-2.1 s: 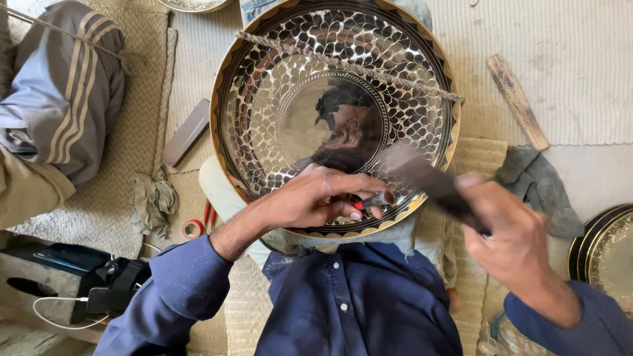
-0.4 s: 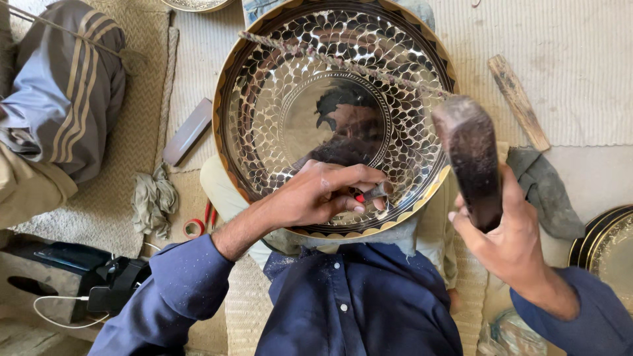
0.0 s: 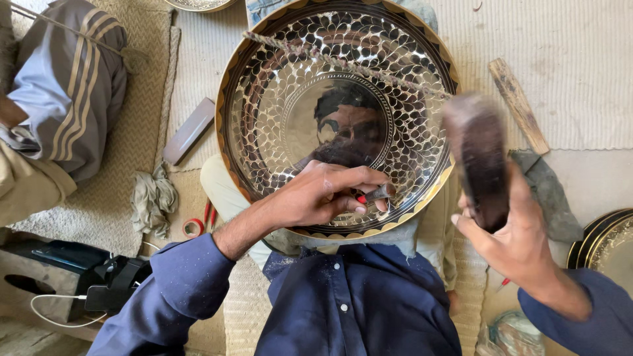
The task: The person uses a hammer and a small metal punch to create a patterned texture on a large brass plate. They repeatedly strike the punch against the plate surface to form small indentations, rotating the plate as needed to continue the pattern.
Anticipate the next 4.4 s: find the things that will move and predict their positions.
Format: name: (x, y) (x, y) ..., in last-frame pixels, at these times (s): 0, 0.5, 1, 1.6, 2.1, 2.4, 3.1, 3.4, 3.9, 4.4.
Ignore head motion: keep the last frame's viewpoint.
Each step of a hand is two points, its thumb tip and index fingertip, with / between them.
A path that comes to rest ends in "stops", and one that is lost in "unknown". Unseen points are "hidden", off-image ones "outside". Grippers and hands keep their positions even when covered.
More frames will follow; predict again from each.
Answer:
dark wooden mallet stick: (482, 170) (452, 193) (472, 180) (553, 178) (447, 188) (471, 167) (449, 190) (467, 182) (462, 182) (553, 245)
small metal punch with red tape: (376, 195) (367, 198) (372, 187) (376, 190) (369, 195) (376, 192) (368, 195) (378, 192) (371, 171) (382, 193)
left hand: (364, 210)/(387, 180) (363, 209)/(387, 189) (366, 203)/(386, 171) (365, 203)/(386, 176) (365, 205)/(390, 189) (362, 206)/(387, 179) (364, 204)/(388, 180) (362, 205)/(389, 179) (365, 190)/(383, 157) (368, 206)/(398, 180)
right hand: (462, 216)/(490, 154) (478, 211)/(453, 171) (468, 211)/(492, 161) (469, 203)/(518, 173) (473, 196)/(451, 167) (461, 209)/(487, 148) (486, 208)/(461, 170) (477, 209)/(492, 157) (458, 209)/(487, 166) (477, 231)/(581, 221)

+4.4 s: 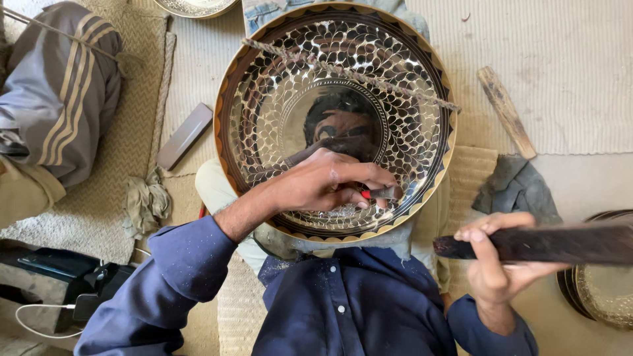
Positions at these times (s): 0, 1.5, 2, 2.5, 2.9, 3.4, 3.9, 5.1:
dark wooden mallet stick: (544, 244) (474, 186) (449, 198) (479, 197) (548, 252) (502, 200) (457, 203) (569, 214)
small metal punch with red tape: (380, 193) (384, 195) (372, 194) (385, 176) (386, 191) (388, 193) (379, 193) (387, 186)
left hand: (367, 206)/(396, 181) (364, 203)/(395, 183) (371, 207)/(396, 196) (376, 193)/(398, 163) (372, 202)/(401, 177) (371, 205)/(399, 181) (372, 205)/(403, 189) (373, 198)/(402, 171)
right hand: (472, 231)/(570, 222) (467, 222)/(495, 167) (490, 215)/(472, 178) (435, 217)/(480, 187) (478, 234)/(567, 217) (466, 221)/(499, 187) (488, 227)/(480, 185) (489, 212)/(515, 203)

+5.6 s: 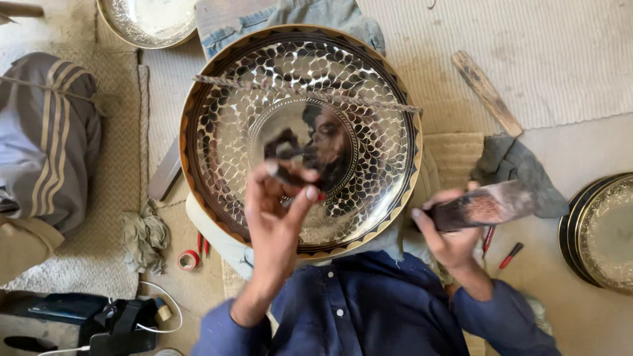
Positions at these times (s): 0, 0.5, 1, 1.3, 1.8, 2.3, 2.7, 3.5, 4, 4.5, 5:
dark wooden mallet stick: (478, 209) (450, 179) (416, 156) (368, 90) (399, 148) (413, 147) (413, 149) (412, 146) (407, 129) (425, 156) (395, 143)
small metal punch with red tape: (295, 182) (321, 199) (326, 208) (321, 198) (321, 198) (321, 198) (320, 199) (317, 201) (321, 199) (320, 205) (319, 198)
left hand: (311, 189)/(288, 167) (340, 212)/(312, 184) (336, 212)/(311, 192) (337, 210)/(313, 186) (337, 208)/(316, 184) (334, 207)/(314, 182) (336, 209)/(314, 184) (330, 211)/(311, 188) (331, 211)/(314, 185) (331, 211)/(307, 188) (329, 207)/(312, 184)
right hand: (416, 210)/(432, 202) (443, 208)/(467, 162) (448, 162)/(382, 138) (409, 141)/(388, 44) (458, 150)/(366, 128) (459, 156)/(371, 125) (460, 158)/(372, 126) (454, 157)/(378, 117) (443, 126)/(376, 94) (461, 159)/(377, 141) (437, 161)/(386, 110)

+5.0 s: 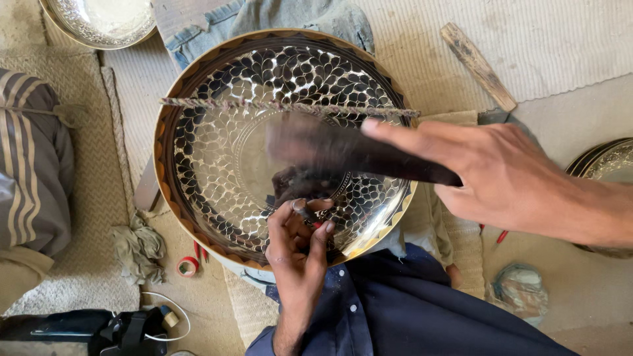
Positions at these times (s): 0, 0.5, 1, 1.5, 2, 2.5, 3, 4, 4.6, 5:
dark wooden mallet stick: (386, 156) (408, 168) (397, 167) (381, 127) (389, 142) (430, 172) (390, 150) (428, 172) (473, 163) (410, 170)
left hand: (321, 223)/(299, 201) (321, 222)/(298, 203) (323, 226)/(303, 202) (320, 225)/(300, 202) (329, 223)/(310, 198) (330, 225)/(309, 199) (331, 226)/(313, 197) (324, 225)/(304, 199) (321, 221)/(299, 199) (325, 222)/(305, 197)
right hand: (434, 170)/(373, 123) (453, 159)/(366, 151) (452, 170)/(367, 133) (424, 158)/(392, 90) (431, 168)/(398, 113) (468, 173)/(389, 153) (445, 173)/(390, 123) (467, 180)/(388, 155) (422, 196)/(442, 181) (429, 197)/(448, 151)

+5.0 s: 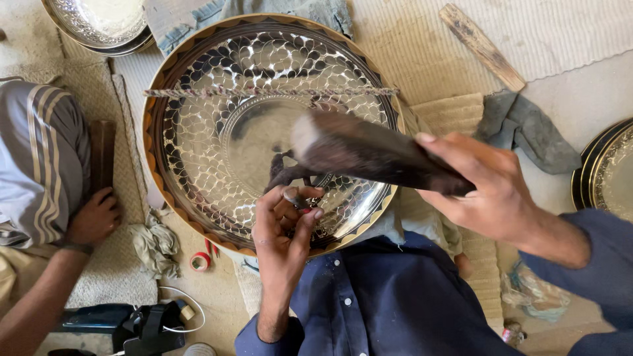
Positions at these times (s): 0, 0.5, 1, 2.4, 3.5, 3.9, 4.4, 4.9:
dark wooden mallet stick: (391, 156) (406, 89) (390, 158) (403, 158) (370, 148) (408, 155) (364, 141) (406, 156)
right hand: (415, 183)/(423, 133) (411, 180)/(426, 118) (436, 168)/(356, 139) (442, 155)/(353, 145) (440, 157)/(359, 125) (447, 158)/(367, 141) (418, 165)/(355, 112) (439, 153)/(356, 142)

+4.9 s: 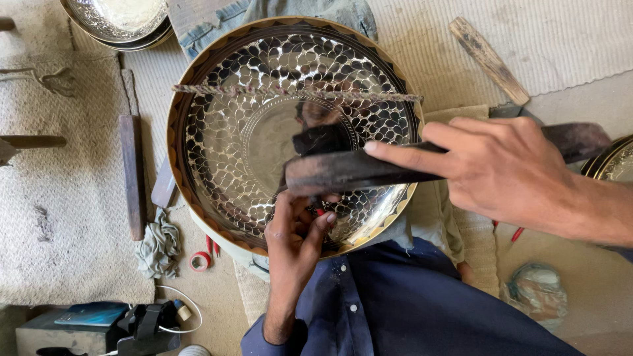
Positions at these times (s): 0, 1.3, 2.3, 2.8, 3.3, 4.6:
dark wooden mallet stick: (425, 161) (424, 165) (441, 169) (395, 153) (440, 166) (488, 152)
small metal punch with red tape: (318, 206) (316, 206) (322, 206) (319, 201) (323, 205) (312, 172)
left hand: (330, 213)/(315, 189) (329, 212)/(310, 187) (332, 219)/(321, 192) (329, 217)/(319, 188) (330, 216)/(319, 194) (329, 185)/(307, 162)
right hand: (456, 160)/(376, 144) (467, 172)/(381, 146) (469, 167)/(398, 151) (456, 175)/(397, 127) (471, 162)/(389, 148) (432, 204)/(457, 190)

